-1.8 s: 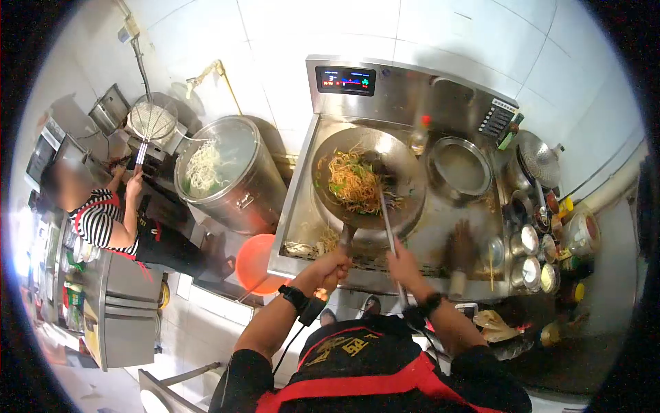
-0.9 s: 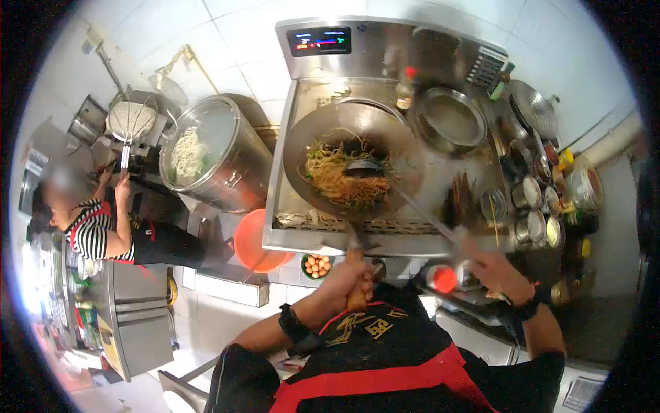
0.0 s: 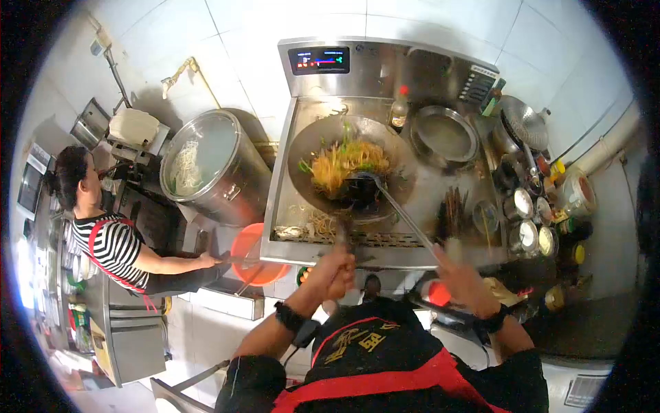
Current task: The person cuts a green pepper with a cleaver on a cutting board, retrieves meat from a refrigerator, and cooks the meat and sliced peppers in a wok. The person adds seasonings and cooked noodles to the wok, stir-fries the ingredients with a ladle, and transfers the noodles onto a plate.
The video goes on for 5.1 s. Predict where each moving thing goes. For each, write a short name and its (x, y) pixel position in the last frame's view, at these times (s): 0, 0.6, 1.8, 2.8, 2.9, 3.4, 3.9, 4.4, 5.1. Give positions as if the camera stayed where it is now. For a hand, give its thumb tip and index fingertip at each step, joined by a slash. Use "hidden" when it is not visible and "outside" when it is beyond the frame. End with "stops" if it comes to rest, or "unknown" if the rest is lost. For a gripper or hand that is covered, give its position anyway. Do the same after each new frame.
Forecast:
wok with wooden handle: (351, 167) (334, 147) (344, 153) (349, 153) (352, 155) (351, 170) (349, 154) (342, 152) (342, 157)
long-handled metal ladle: (401, 214) (352, 198) (365, 192) (354, 198) (382, 216) (397, 210) (394, 212) (400, 197) (393, 189)
stir-fried noodles with green peppers: (345, 165) (311, 145) (322, 147) (345, 162) (345, 163) (354, 152) (340, 166) (336, 164) (336, 172)
left hand: (349, 256)/(346, 260) (352, 229)/(352, 227) (353, 238)/(351, 238) (346, 234)/(340, 239) (349, 236)/(343, 241) (360, 275)/(358, 277) (356, 232)/(356, 237) (343, 265)/(345, 263) (359, 245)/(355, 251)
right hand: (440, 270)/(435, 246) (363, 207)/(369, 223) (379, 211)/(374, 215) (390, 245)/(386, 222) (423, 260)/(415, 238) (432, 261)/(427, 236) (425, 269)/(424, 245) (414, 259)/(420, 237) (394, 248)/(402, 225)

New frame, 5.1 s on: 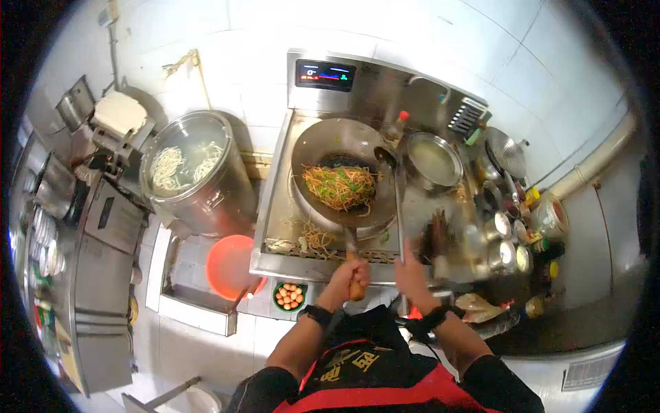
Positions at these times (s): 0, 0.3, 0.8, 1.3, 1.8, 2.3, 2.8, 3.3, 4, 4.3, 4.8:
wok with wooden handle: (346, 172) (307, 189) (200, 301) (210, 370) outside outside outside hidden hidden hidden hidden
long-handled metal ladle: (398, 206) (360, 262) (266, 296) (280, 406) outside outside outside hidden hidden outside outside
stir-fried noodles with green peppers: (339, 187) (291, 194) (195, 298) (208, 377) outside outside outside hidden hidden hidden hidden
left hand: (363, 260)/(360, 265) (347, 306)/(342, 309) (301, 381)/(299, 382) (308, 410)/(307, 412) outside outside outside outside unknown
right hand: (397, 263)/(404, 242) (388, 284)/(386, 285) (341, 313)/(313, 290) (303, 398)/(321, 397) outside outside outside outside unknown

